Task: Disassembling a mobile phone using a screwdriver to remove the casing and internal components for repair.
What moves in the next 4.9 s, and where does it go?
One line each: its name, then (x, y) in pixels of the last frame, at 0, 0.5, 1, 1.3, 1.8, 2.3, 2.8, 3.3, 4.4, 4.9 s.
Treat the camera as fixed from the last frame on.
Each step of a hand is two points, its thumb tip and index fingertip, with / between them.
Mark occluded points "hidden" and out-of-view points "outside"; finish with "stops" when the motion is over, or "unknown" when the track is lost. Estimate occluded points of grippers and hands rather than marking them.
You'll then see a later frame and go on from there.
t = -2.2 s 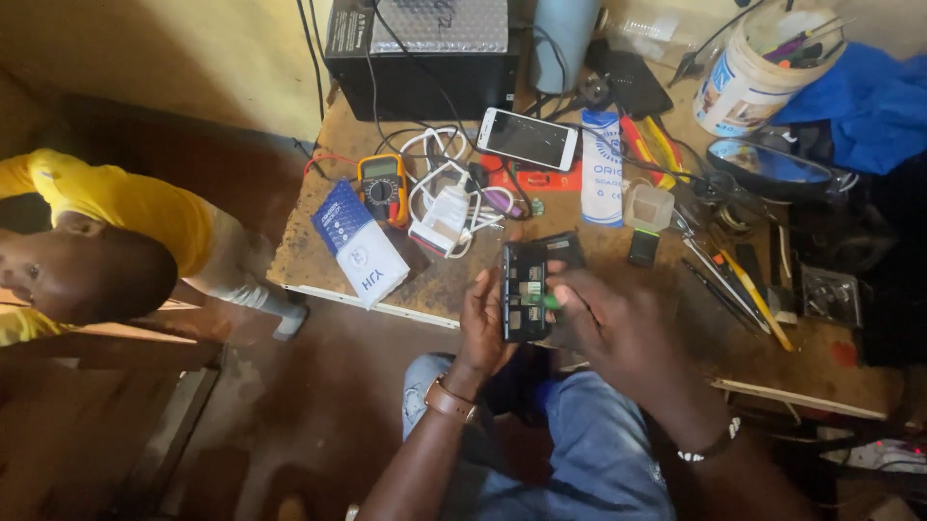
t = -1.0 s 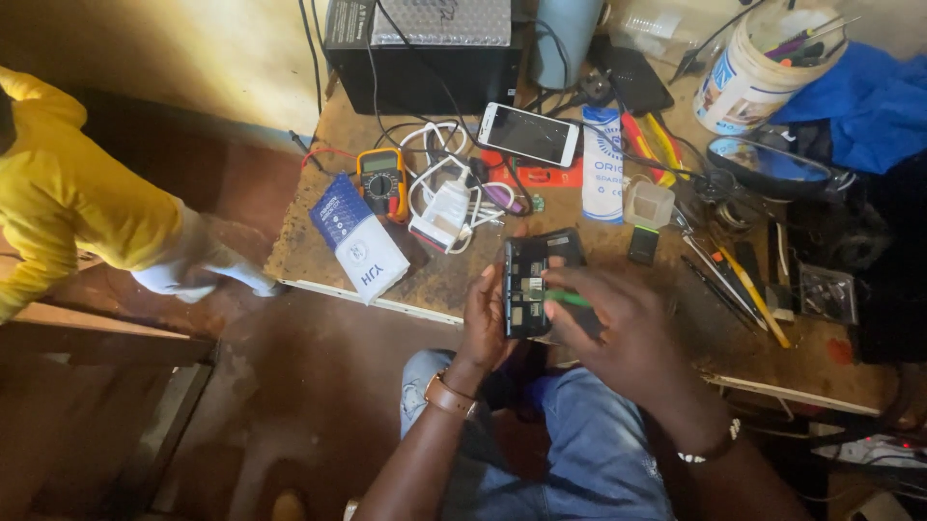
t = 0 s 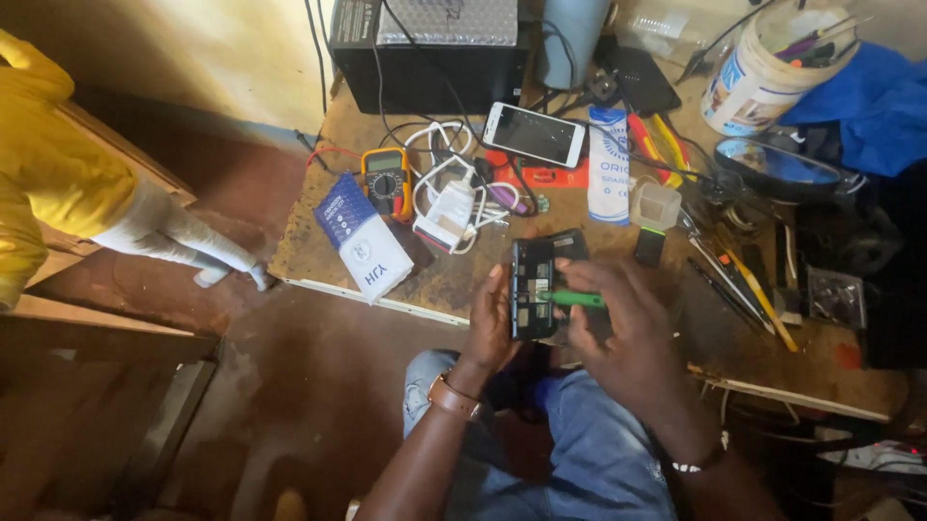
black phone with open back: (532, 289) (534, 290) (533, 290) (533, 290) (531, 292) (550, 321) (549, 320) (542, 316) (544, 303) (545, 306)
green-handled screwdriver: (568, 297) (573, 299) (567, 306) (572, 307) (646, 291) (625, 310) (643, 329) (617, 336) (592, 316) (607, 318)
left hand: (496, 268)/(540, 263) (495, 259)/(547, 247) (497, 264)/(541, 234) (497, 265)/(537, 230) (488, 259)/(555, 257) (514, 280)/(584, 300) (520, 274)/(585, 282) (505, 266)/(583, 293) (523, 272)/(573, 289) (526, 276)/(575, 287)
right hand: (572, 302)/(560, 264) (559, 306)/(563, 274) (569, 304)/(556, 281) (574, 317)/(568, 280) (656, 292)/(658, 263) (634, 315)/(629, 290) (652, 339)/(648, 304) (628, 350)/(625, 317) (606, 323)/(579, 299) (592, 347)/(594, 303)

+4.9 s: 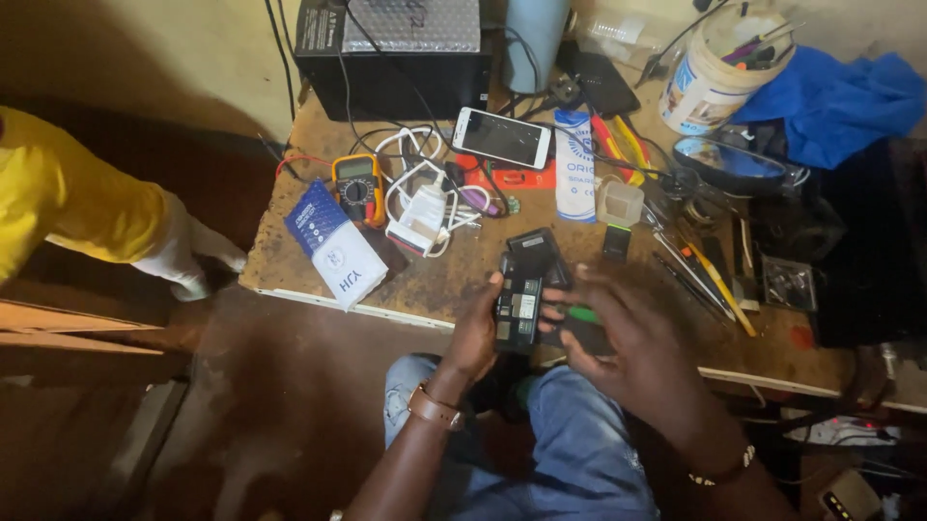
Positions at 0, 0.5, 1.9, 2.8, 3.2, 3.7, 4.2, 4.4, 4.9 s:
green-handled screwdriver: (578, 311) (571, 308) (592, 310) (578, 309) (577, 303) (572, 304) (603, 307) stops
left hand: (500, 275)/(548, 284) (498, 271)/(549, 276) (496, 272)/(549, 275) (498, 271)/(548, 273) (497, 272)/(547, 273) (496, 272)/(548, 274) (494, 271)/(546, 269) (487, 272)/(545, 265) (499, 274)/(552, 270)
right hand: (565, 341)/(564, 298) (575, 308)/(560, 290) (580, 311)/(575, 304) (600, 330)/(569, 305) (591, 320)/(582, 297) (591, 301)/(585, 294) (620, 311)/(612, 283) (612, 308)/(606, 285) (621, 314)/(616, 291)

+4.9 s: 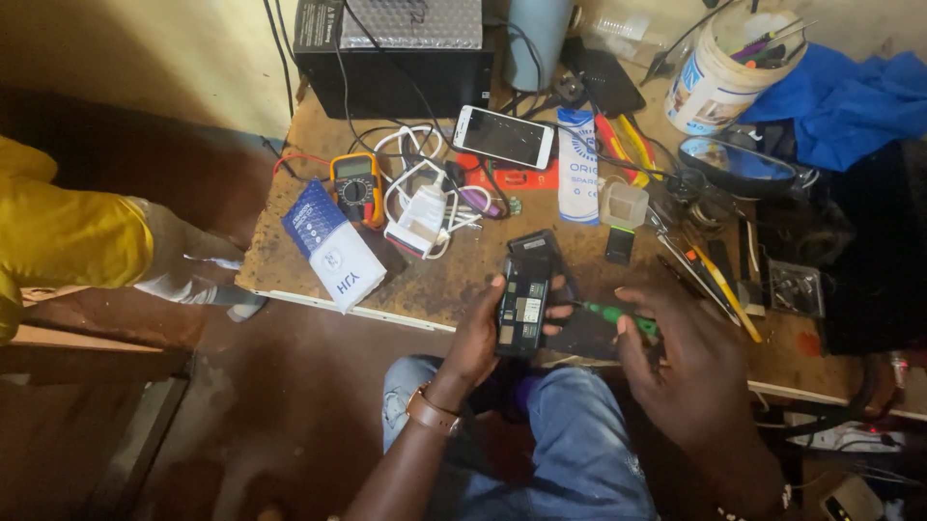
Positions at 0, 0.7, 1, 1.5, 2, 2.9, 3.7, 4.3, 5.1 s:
black phone with open back: (523, 307) (528, 325) (530, 325) (527, 320) (532, 315) stops
green-handled screwdriver: (610, 314) (592, 309) (582, 309) (563, 294) (561, 290) (572, 292) (577, 290) (572, 291) (584, 296)
left hand: (500, 278)/(554, 274) (513, 297)/(556, 278) (515, 295)/(556, 276) (521, 291)/(546, 247) (540, 338)/(539, 246) (555, 336)/(546, 250) (539, 339)/(544, 250) (549, 334)/(543, 247) (548, 332)/(546, 250)
right hand: (625, 322)/(620, 298) (608, 318)/(608, 292) (594, 321)/(594, 294) (586, 298)/(565, 276) (583, 298)/(566, 271) (604, 290)/(588, 271) (599, 305)/(579, 278) (597, 293)/(580, 272) (595, 310)/(584, 293)

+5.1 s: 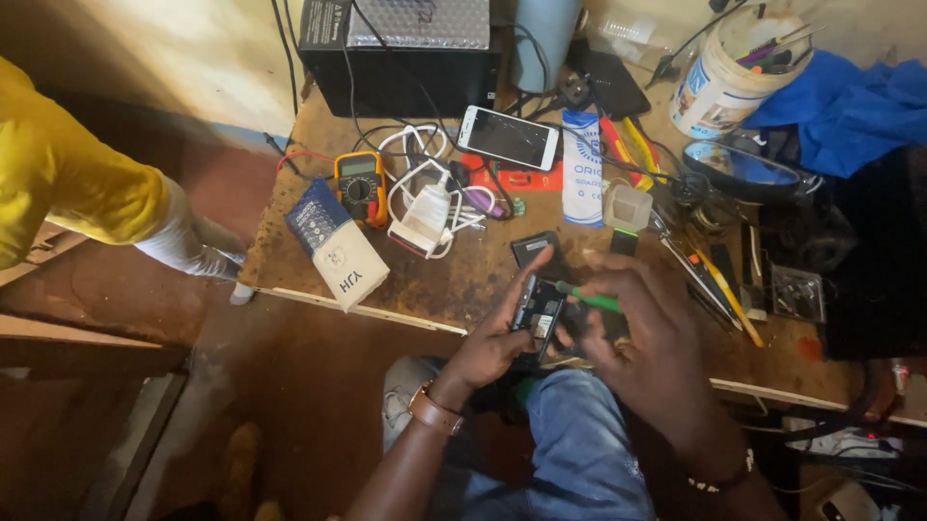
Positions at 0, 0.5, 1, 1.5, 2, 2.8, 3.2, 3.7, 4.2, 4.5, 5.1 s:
black phone with open back: (536, 317) (536, 317) (538, 315) (537, 316) (536, 316) (497, 307) (525, 332) (515, 340) (520, 328) (517, 315) (517, 317)
green-handled screwdriver: (587, 298) (580, 294) (585, 293) (582, 292) (583, 293) (630, 311) (615, 324) (640, 348) (609, 316) (575, 293) (597, 298)
left hand: (550, 334)/(548, 252) (555, 332)/(544, 249) (552, 331)/(547, 251) (558, 335)/(547, 249) (543, 337)/(548, 252) (491, 292)/(529, 269) (506, 284)/(564, 295) (497, 293)/(564, 291) (505, 288)/(563, 279) (502, 278)/(552, 267) (502, 278)/(554, 269)
right hand: (597, 312)/(586, 296) (602, 293)/(588, 277) (588, 308)/(587, 283) (600, 293)/(590, 276) (592, 310)/(587, 285) (635, 317)/(640, 285) (622, 329)/(614, 305) (656, 352)/(664, 329) (618, 326)/(616, 302) (588, 300)/(586, 288) (604, 316)/(591, 303)

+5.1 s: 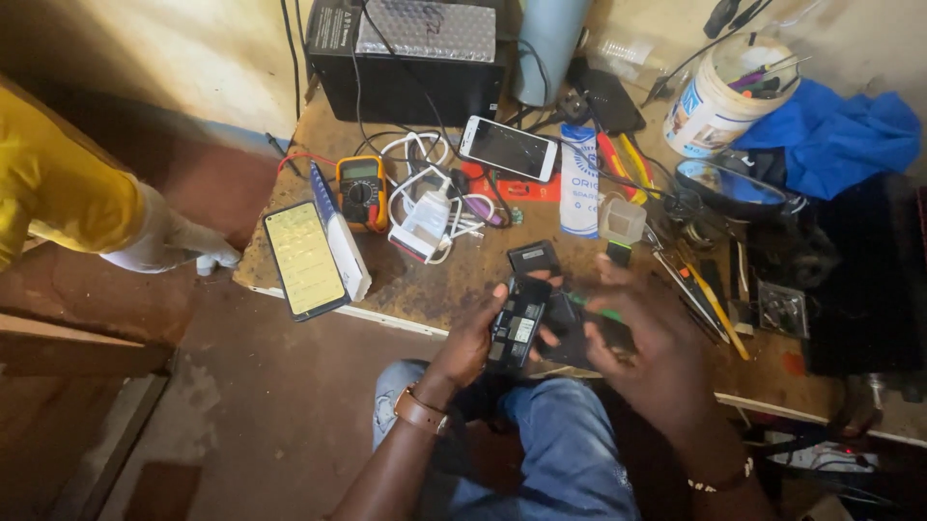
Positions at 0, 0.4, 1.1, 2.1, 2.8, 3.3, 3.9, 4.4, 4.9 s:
green-handled screwdriver: (597, 307) (602, 306) (594, 299) (600, 299) (600, 301) (600, 300) (609, 300) (577, 286) (602, 288)
right hand: (604, 324)/(591, 311) (608, 311)/(604, 304) (616, 299)/(605, 288) (619, 317)/(607, 292) (608, 321)/(600, 298) (617, 299)/(605, 285) (599, 300)/(595, 289) (604, 275)/(596, 265) (608, 302)/(604, 263)

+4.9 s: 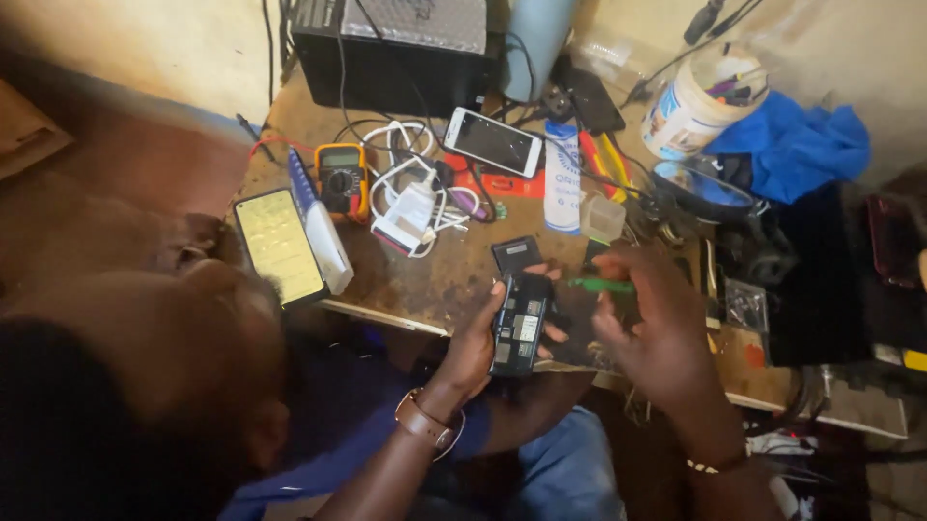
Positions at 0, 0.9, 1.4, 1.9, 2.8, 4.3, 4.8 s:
black phone with open back: (520, 324) (523, 330) (522, 330) (517, 331) (517, 336) (508, 322) (503, 307)
green-handled screwdriver: (595, 284) (582, 289) (600, 291) (599, 296) (601, 312) (576, 393) (550, 362)
left hand: (503, 282)/(549, 268) (505, 288)/(552, 275) (505, 289)/(550, 273) (499, 290)/(541, 274) (483, 285)/(547, 282) (476, 292)/(536, 255) (470, 284)/(512, 245)
right hand: (600, 297)/(599, 259) (600, 284)/(601, 268) (602, 301)/(609, 261) (609, 303)/(613, 265) (610, 324)/(612, 288) (576, 388)/(572, 377) (570, 379)/(544, 337)

